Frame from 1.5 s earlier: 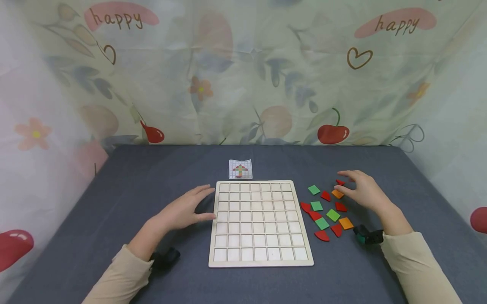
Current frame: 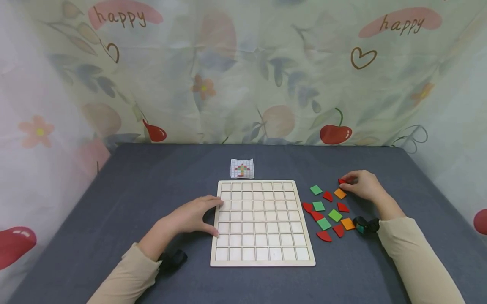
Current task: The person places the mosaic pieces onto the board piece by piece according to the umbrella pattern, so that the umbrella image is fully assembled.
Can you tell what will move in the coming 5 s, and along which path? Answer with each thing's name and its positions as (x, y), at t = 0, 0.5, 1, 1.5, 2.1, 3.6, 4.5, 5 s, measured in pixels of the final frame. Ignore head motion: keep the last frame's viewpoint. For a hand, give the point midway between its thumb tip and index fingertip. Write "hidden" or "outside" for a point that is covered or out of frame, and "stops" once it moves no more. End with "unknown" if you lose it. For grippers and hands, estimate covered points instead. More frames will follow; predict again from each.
red triangle tile: (342, 182) (325, 179) (301, 182) (281, 184) (262, 185) (257, 188) stops
right hand: (336, 182) (320, 180) (300, 183) (282, 185) (263, 186) (258, 186) (284, 177) (309, 181)

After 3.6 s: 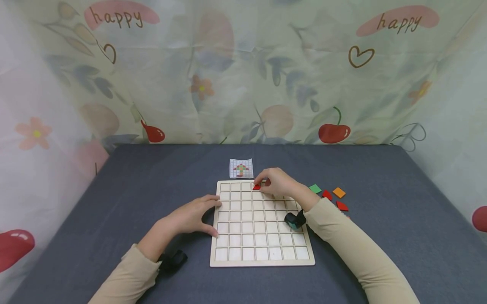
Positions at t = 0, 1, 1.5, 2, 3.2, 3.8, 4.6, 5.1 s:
red quarter-circle tile: (327, 194) (327, 194) (327, 194) (327, 194) (319, 188) (311, 188) (292, 189) (282, 189)
right hand: (257, 186) (283, 177) (308, 181) (318, 189) (314, 188) (305, 188) (288, 189) (278, 189)

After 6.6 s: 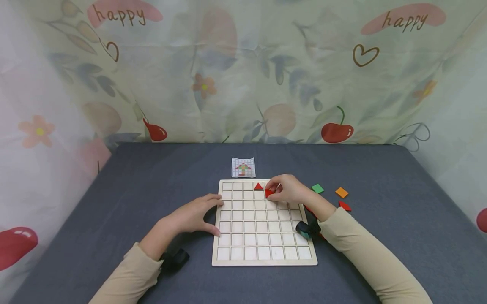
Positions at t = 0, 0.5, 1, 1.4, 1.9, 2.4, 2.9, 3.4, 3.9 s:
red quarter-circle tile: (307, 209) (307, 209) (307, 209) (307, 209) (309, 205) (309, 203) (308, 199) (305, 198) (301, 194)
right hand: (266, 194) (267, 193) (289, 188) (301, 198) (304, 205) (304, 203) (303, 200) (301, 198) (297, 194)

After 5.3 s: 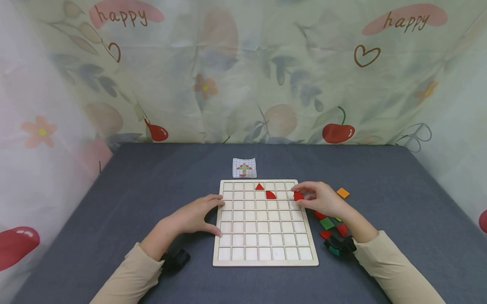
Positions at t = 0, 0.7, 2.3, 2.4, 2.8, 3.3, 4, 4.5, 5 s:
red quarter-circle tile: (298, 196) (291, 198) (283, 203) stops
right hand: (293, 195) (285, 198) (280, 202) (280, 202) (281, 202) (283, 200) (311, 186) stops

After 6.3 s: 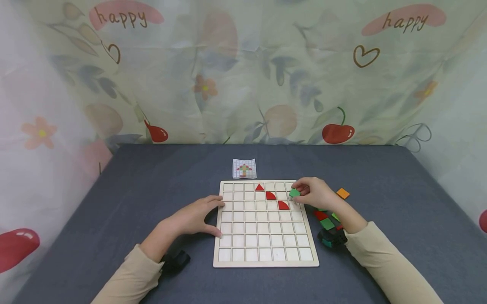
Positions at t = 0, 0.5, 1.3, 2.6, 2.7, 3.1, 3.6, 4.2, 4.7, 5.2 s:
green square tile: (294, 193) (284, 196) (270, 195) (260, 195) stops
right hand: (291, 193) (281, 195) (267, 194) (258, 195) (258, 195) (258, 195) (277, 186) (314, 198) (320, 205) (321, 205)

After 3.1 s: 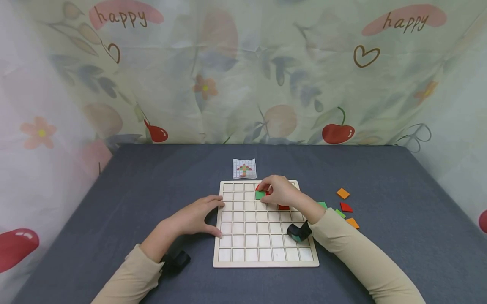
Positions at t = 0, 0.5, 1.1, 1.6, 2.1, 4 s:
green square tile: (323, 204) (323, 204) (323, 204) (323, 204) (321, 206) (294, 197)
right hand: (258, 195) (277, 186) (314, 198) (320, 205) (321, 205) (295, 198)

